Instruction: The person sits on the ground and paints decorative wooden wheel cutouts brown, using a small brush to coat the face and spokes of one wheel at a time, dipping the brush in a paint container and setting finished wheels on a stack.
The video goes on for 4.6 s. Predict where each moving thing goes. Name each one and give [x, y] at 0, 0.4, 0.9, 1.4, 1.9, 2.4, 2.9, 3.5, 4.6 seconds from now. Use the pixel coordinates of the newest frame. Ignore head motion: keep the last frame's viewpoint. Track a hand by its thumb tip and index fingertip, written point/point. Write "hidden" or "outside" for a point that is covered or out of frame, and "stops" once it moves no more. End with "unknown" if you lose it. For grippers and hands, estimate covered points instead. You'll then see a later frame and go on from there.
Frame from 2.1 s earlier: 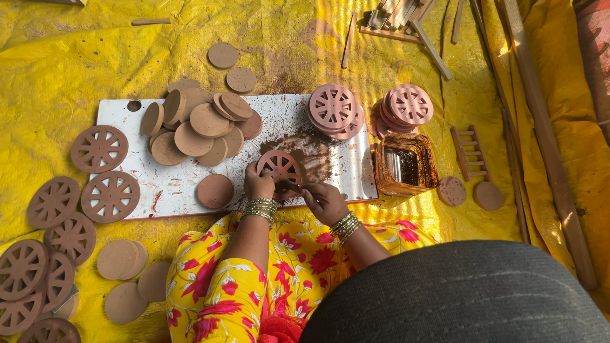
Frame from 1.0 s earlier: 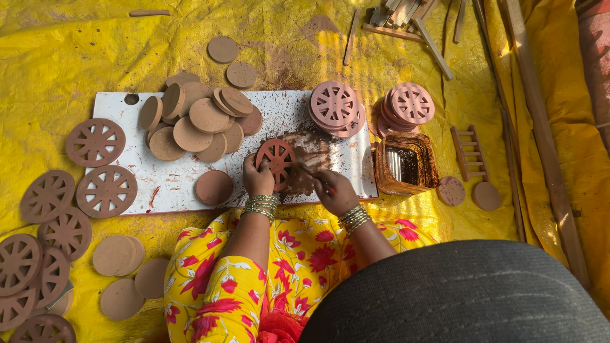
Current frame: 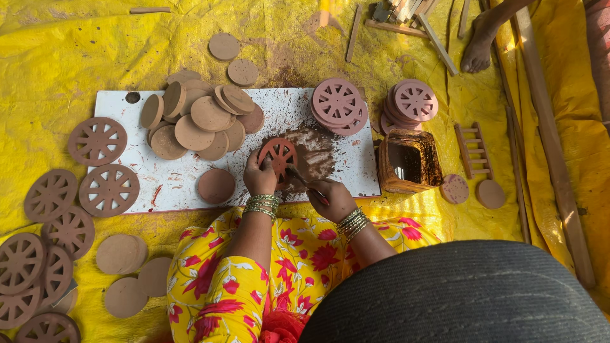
left hand: [267, 158]/[261, 150] [269, 159]/[261, 149] [267, 158]/[261, 149] [265, 162]/[258, 154] [265, 164]/[256, 160] [263, 164]/[254, 160] [263, 165]/[254, 160] [265, 166]/[257, 162] [266, 159]/[259, 151]

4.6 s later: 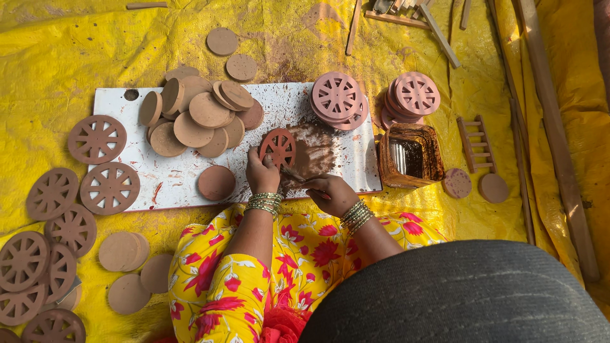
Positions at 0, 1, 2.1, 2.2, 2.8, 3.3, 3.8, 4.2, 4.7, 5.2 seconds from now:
small red-handled paintbrush: [307, 186] [306, 179] [305, 186] [304, 187] [304, 180] [305, 183] [307, 179] [303, 179] [305, 178] [308, 172]
left hand: [267, 155]/[259, 147] [276, 159]/[268, 147] [284, 158]/[274, 155] [281, 156]/[274, 153] [267, 158]/[259, 153] [275, 159]/[267, 148] [272, 159]/[261, 149] [270, 157]/[258, 150] [272, 163]/[252, 149] [272, 163]/[254, 149]
right hand: [309, 192]/[304, 185] [307, 186]/[307, 180] [306, 192]/[306, 187] [304, 193]/[304, 187] [303, 185]/[302, 178] [304, 188]/[302, 180] [307, 186]/[303, 180] [304, 187]/[304, 178] [307, 181]/[307, 174] [304, 176]/[305, 170]

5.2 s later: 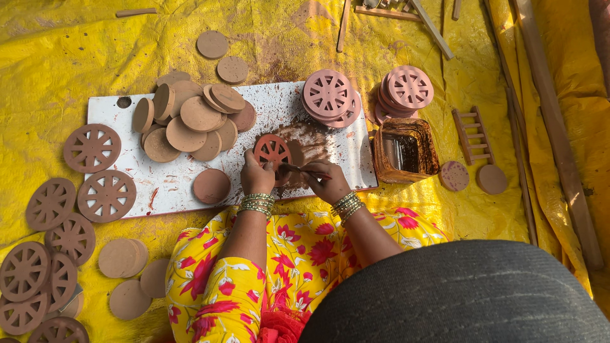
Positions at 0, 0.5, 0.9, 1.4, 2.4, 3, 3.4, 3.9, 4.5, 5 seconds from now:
left hand: [270, 164]/[251, 150] [271, 163]/[255, 148] [271, 163]/[255, 147] [272, 163]/[255, 147] [273, 161]/[259, 147] [279, 161]/[267, 148] [279, 162]/[268, 154] [269, 157]/[260, 152] [267, 159]/[257, 151] [265, 160]/[253, 151]
right hand: [301, 175]/[302, 169] [300, 176]/[302, 170] [300, 175]/[301, 169] [306, 172]/[306, 166] [305, 179]/[304, 172] [300, 188]/[297, 180] [301, 189]/[295, 183] [310, 187]/[305, 183] [302, 178]/[302, 171] [305, 173]/[307, 166]

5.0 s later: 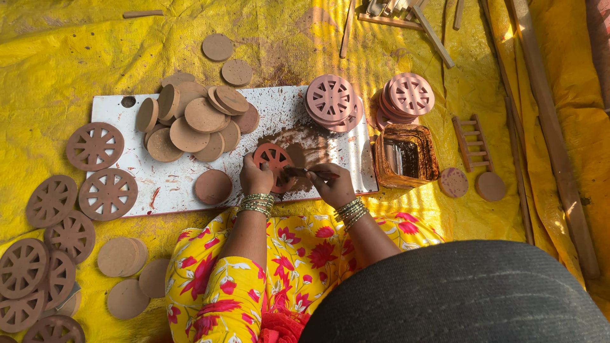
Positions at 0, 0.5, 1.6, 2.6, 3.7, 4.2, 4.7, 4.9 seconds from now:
brown spoked wooden wheel: [274, 168] [274, 169] [277, 159] [282, 158] [269, 163] stops
small red-handled paintbrush: [310, 173] [310, 174] [299, 186] [313, 176] [314, 176] [316, 176] [304, 183] [297, 187]
left hand: [266, 163]/[254, 154] [265, 163]/[252, 156] [273, 159]/[262, 147] [278, 157]/[271, 146] [263, 148]/[265, 151] [260, 149]/[264, 158] stops
right hand: [306, 176]/[308, 170] [308, 178]/[309, 172] [296, 191]/[296, 184] [307, 172]/[309, 170] [315, 170]/[317, 170] [318, 174]/[317, 176] [302, 181]/[302, 178] [294, 187]/[293, 182]

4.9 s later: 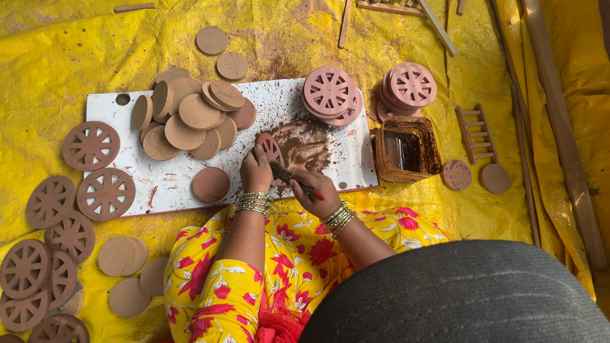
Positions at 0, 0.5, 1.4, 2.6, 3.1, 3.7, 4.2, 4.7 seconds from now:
brown spoked wooden wheel: [270, 158] [267, 158] [264, 158] [263, 159] [259, 161] [271, 147] [280, 149] [281, 148]
left hand: [259, 145]/[263, 154] [254, 146]/[259, 154] [251, 146]/[254, 149] [249, 145]/[251, 148] [240, 147]/[242, 149] [256, 148]/[259, 139] [264, 152]/[270, 143] [263, 149]/[268, 142]

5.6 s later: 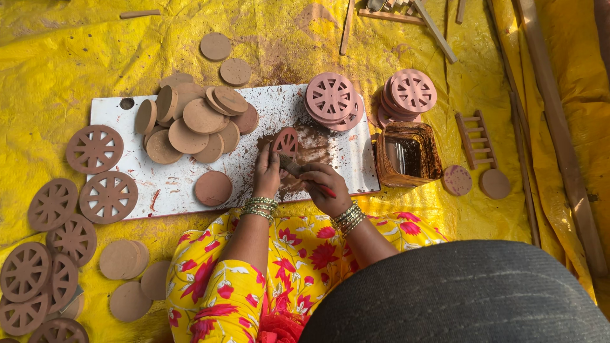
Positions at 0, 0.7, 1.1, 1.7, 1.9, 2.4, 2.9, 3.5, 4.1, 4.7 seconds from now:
brown spoked wooden wheel: [284, 151] [283, 152] [288, 154] [288, 155] [288, 154] [299, 162] [301, 163] [293, 162] [294, 165] [301, 164]
small red-handled paintbrush: [307, 176] [306, 173] [304, 177] [308, 170] [318, 169] [314, 173] [317, 171] [324, 168] [332, 163] [328, 163]
left hand: [275, 154]/[275, 142] [279, 171]/[271, 145] [276, 173]/[272, 150] [279, 171]/[271, 150] [277, 168]/[273, 151] [285, 170]/[287, 155] [287, 170]/[291, 156] [285, 167]/[280, 149] [280, 171]/[279, 155] [282, 172]/[284, 155]
right hand: [305, 184]/[304, 176] [305, 182]/[303, 172] [305, 185]/[302, 176] [309, 179]/[309, 169] [317, 174]/[318, 166] [310, 175]/[313, 167] [311, 174]/[314, 168] [320, 169]/[321, 164] [327, 160]/[327, 159] [322, 161]/[322, 160]

